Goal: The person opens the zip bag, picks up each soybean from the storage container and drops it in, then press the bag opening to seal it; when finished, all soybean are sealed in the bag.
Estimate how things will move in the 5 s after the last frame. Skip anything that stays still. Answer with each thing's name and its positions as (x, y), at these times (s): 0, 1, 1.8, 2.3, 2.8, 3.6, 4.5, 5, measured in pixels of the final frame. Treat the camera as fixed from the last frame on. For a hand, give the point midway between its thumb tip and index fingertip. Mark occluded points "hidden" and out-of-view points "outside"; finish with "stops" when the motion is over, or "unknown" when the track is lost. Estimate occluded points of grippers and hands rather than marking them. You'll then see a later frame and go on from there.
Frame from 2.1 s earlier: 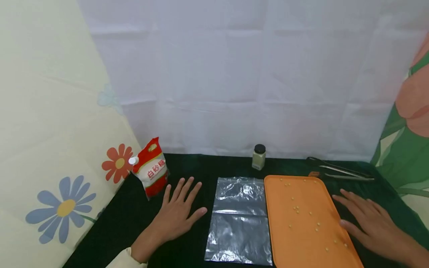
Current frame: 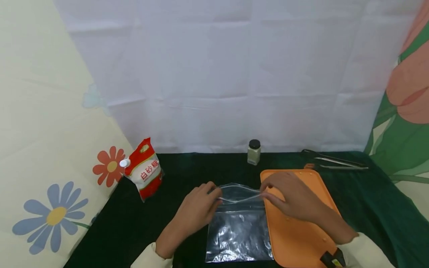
soybean: hidden (293, 199) (263, 178) (241, 185) hidden hidden hidden hidden
soybean: (289, 191) (289, 191) (289, 191) (289, 191) (289, 191) (289, 191) (288, 189) (265, 177)
right hand: (249, 191) (278, 196) (251, 178) (230, 185) (242, 173) (277, 184) (272, 184) (253, 177)

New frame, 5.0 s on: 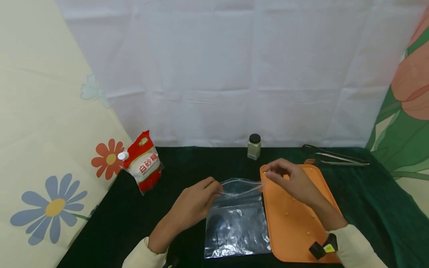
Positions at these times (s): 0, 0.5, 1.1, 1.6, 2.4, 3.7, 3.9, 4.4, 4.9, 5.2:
soybean: (265, 173) (253, 183) hidden hidden hidden hidden hidden hidden hidden hidden
soybean: (291, 196) (291, 196) (291, 196) (291, 196) (273, 175) hidden hidden hidden hidden hidden
soybean: (294, 199) (294, 199) (294, 199) (294, 199) (294, 199) (294, 199) (294, 199) (294, 199) (293, 197) (283, 186)
right hand: (253, 172) (240, 181) (261, 176) (275, 191) (259, 176) (247, 179) (257, 179) (279, 194) (277, 196) (268, 185)

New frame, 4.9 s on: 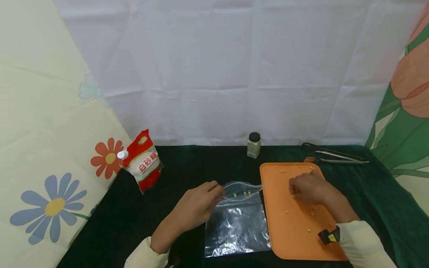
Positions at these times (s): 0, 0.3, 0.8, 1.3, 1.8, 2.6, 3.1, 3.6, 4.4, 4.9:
soybean: (293, 196) (283, 184) (263, 184) (255, 187) hidden hidden hidden hidden hidden hidden
soybean: (286, 211) (286, 211) (286, 211) (286, 211) (286, 211) (285, 209) (263, 193) (257, 186) (255, 187) hidden
right hand: (277, 194) (267, 184) (250, 182) (242, 186) (268, 197) (269, 206) (250, 192) (243, 184) (243, 186) (278, 191)

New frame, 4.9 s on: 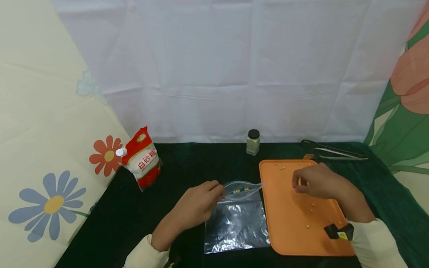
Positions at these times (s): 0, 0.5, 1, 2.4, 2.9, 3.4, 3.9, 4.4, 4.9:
soybean: (313, 205) (313, 205) (313, 205) (313, 205) (313, 205) (313, 204) (280, 183) (256, 186) (255, 186)
right hand: (278, 188) (290, 192) (283, 191) (261, 188) (298, 198) (299, 199) (266, 182) (244, 185) (243, 184)

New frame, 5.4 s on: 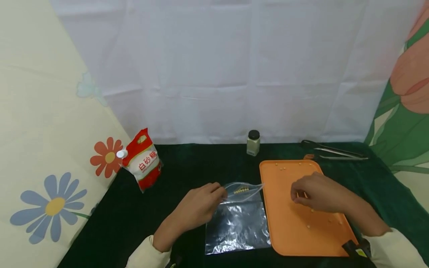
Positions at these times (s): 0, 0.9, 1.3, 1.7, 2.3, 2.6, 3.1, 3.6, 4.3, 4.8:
soybean: (312, 211) (299, 203) (265, 188) (253, 186) hidden hidden hidden hidden hidden hidden
soybean: (330, 220) (330, 220) (330, 220) (330, 220) (330, 220) (330, 220) (330, 220) (329, 218) (273, 191) (256, 186)
right hand: (277, 199) (282, 202) (253, 187) (242, 184) (252, 187) (281, 196) (314, 214) (311, 215) (259, 191) (243, 186)

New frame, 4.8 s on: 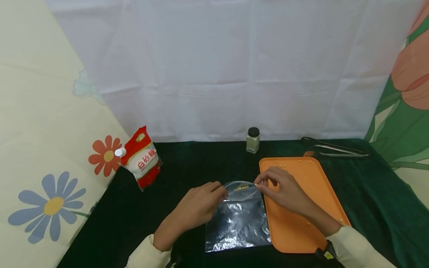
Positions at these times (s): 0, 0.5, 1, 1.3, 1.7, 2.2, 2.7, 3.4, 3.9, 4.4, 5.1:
soybean: (341, 220) (341, 220) (341, 220) (341, 220) (341, 219) (304, 199) (263, 186) (262, 183) hidden hidden hidden
soybean: (308, 224) (308, 224) (308, 224) (308, 224) (308, 224) (308, 224) (308, 224) (308, 224) (308, 224) (308, 221) (260, 192)
right hand: (243, 184) (257, 179) (309, 206) (322, 214) (324, 216) (288, 199) (250, 185) (249, 183) (287, 214) (293, 220) (246, 191)

